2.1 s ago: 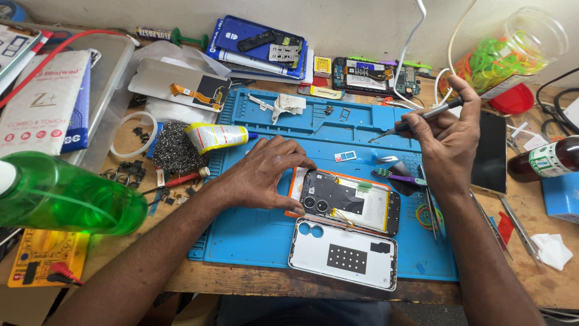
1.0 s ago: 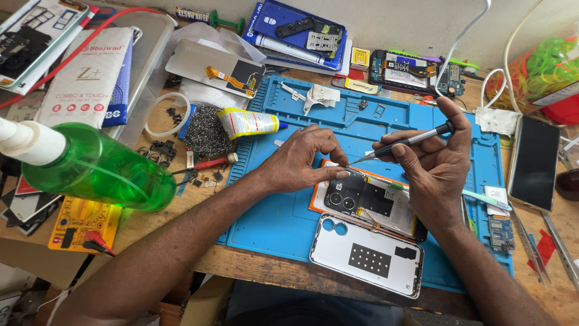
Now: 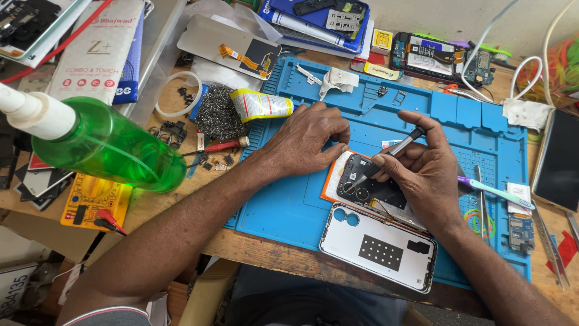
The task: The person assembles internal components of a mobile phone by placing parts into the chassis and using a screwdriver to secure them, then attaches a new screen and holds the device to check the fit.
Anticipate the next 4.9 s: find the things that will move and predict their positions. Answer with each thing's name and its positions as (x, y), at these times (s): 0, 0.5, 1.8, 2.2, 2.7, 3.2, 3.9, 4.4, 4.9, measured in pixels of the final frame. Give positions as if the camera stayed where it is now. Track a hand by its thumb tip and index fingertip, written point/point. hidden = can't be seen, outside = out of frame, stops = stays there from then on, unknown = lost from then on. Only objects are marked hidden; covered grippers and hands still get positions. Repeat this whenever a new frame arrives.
black and silver precision screwdriver: (387, 158) (388, 160) (393, 163) (375, 192) (369, 186) (368, 187) (372, 186) (422, 164) (418, 163)
left hand: (342, 150)/(340, 144) (340, 151)/(338, 145) (340, 151)/(336, 146) (346, 144)/(339, 141) (350, 132)/(337, 134) (348, 131)/(352, 128) (348, 131)/(355, 126) (356, 136)/(370, 134) (357, 140)/(370, 139)
right hand: (380, 159)/(402, 119) (380, 159)/(399, 121) (382, 164)/(407, 123) (372, 206)/(374, 176) (372, 206)/(369, 170) (371, 206)/(363, 172) (366, 200)/(364, 168) (409, 169)/(453, 151) (405, 170)/(445, 150)

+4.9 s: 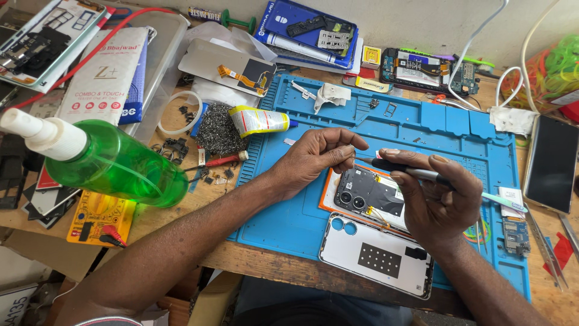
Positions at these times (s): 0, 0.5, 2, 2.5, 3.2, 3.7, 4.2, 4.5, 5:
black and silver precision screwdriver: (409, 170) (395, 180) (357, 181) (359, 179) (362, 179) (464, 112) (471, 113) (465, 115) (412, 143)
left hand: (352, 149)/(365, 148) (349, 156)/(355, 150) (345, 169)/(345, 162) (346, 169)/(349, 162) (344, 169)/(346, 163) (344, 162)/(353, 151) (343, 163)/(352, 152) (343, 163)/(352, 152) (345, 163)/(349, 155)
right hand: (398, 177)/(432, 157) (383, 190)/(418, 154) (339, 193)/(341, 157) (347, 195)/(352, 156) (351, 196)/(350, 158) (455, 109)/(491, 77) (460, 110)/(493, 70) (455, 111)/(489, 73) (402, 141)/(431, 102)

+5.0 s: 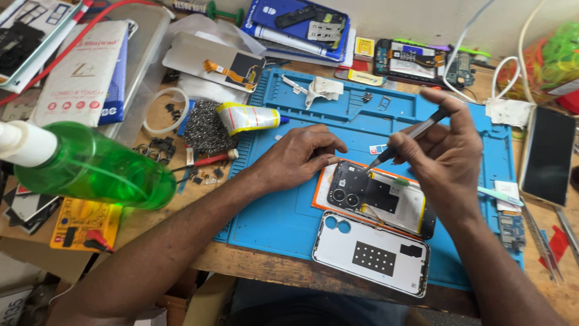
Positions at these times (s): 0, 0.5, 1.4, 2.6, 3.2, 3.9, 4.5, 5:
black and silver precision screwdriver: (405, 139) (381, 152) (381, 155) (379, 158) (389, 151) (419, 162) stops
left hand: (337, 161)/(341, 152) (338, 163)/(342, 156) (341, 188)/(345, 162) (339, 189)/(345, 163) (345, 189)/(339, 181) (346, 149)/(350, 159) stops
right hand: (395, 137)/(424, 96) (375, 150)/(396, 109) (371, 158)/(396, 115) (369, 159)/(393, 118) (379, 152)/(411, 111) (402, 168)/(466, 149) (400, 169)/(460, 148) (401, 168)/(461, 141)

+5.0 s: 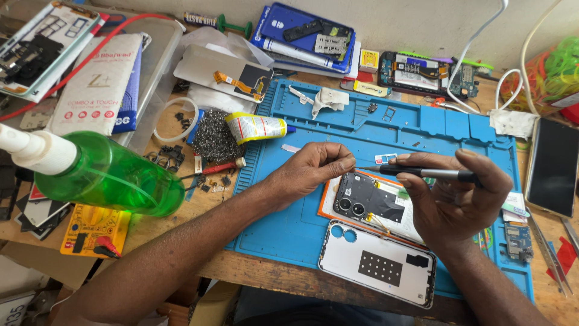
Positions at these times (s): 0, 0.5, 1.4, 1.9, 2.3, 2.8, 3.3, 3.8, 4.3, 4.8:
black and silver precision screwdriver: (419, 172) (387, 179) (383, 179) (383, 179) (382, 180) (383, 180) (382, 181) (377, 188) (360, 188) (358, 183)
left hand: (352, 163)/(353, 174) (337, 176)/(340, 170) (339, 178)/(341, 172) (338, 178)/(343, 171) (339, 179)/(344, 173) (339, 179)/(344, 172) (339, 180)/(344, 172) (339, 181)/(347, 172) (338, 179)/(346, 170) (335, 180)/(341, 171)
right hand: (406, 180)/(463, 154) (372, 186)/(397, 147) (369, 189)/(390, 151) (369, 187)/(390, 150) (370, 188)/(391, 151) (370, 188)/(392, 151) (370, 189)/(391, 154) (365, 198)/(382, 164) (357, 201)/(359, 164) (350, 193)/(349, 153)

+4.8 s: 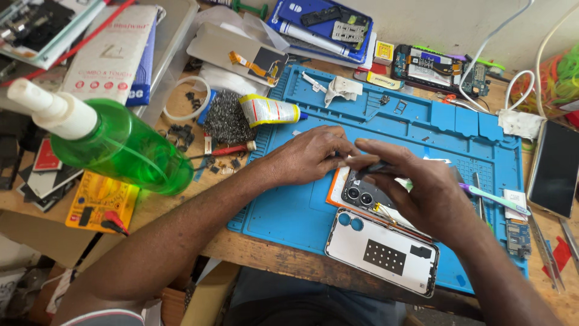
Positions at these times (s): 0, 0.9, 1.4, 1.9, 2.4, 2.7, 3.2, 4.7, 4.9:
black and silver precision screwdriver: (375, 168) (387, 161) (384, 159) (384, 159) (377, 165) (380, 164) (498, 108) (412, 136) (413, 135)
left hand: (347, 165)/(353, 157) (326, 202)/(341, 187) (324, 202)/(347, 172) (312, 209)/(335, 193) (337, 195)/(360, 157) (337, 197)/(360, 146) (337, 200)/(361, 145) (338, 198)/(354, 155) (339, 197)/(350, 156)
right hand: (365, 177)/(369, 136) (371, 171)/(387, 132) (368, 171)/(383, 131) (369, 170)/(383, 129) (364, 175)/(370, 135) (368, 176)/(378, 133) (493, 105)/(550, 67) (408, 131)/(433, 99) (405, 132)/(433, 100)

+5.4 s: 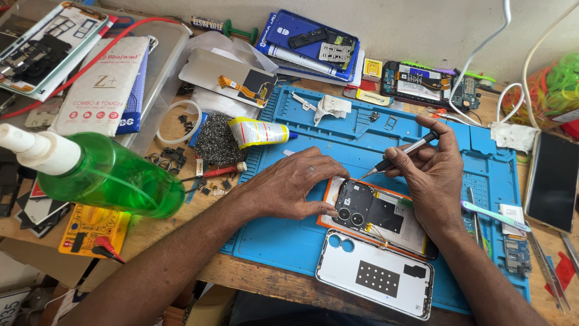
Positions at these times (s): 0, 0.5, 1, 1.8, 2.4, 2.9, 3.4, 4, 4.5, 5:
black and silver precision screwdriver: (402, 155) (402, 156) (398, 156) (404, 161) (384, 171) (381, 164) (377, 162) (381, 163) (380, 163) (513, 123)
right hand: (391, 153)/(416, 120) (393, 153)/(418, 121) (390, 152)/(415, 123) (394, 160)/(431, 128) (375, 183)/(386, 148) (358, 173)/(370, 137) (366, 170)/(374, 130) (361, 172)/(375, 132) (366, 172)/(375, 131) (473, 138)/(549, 91)

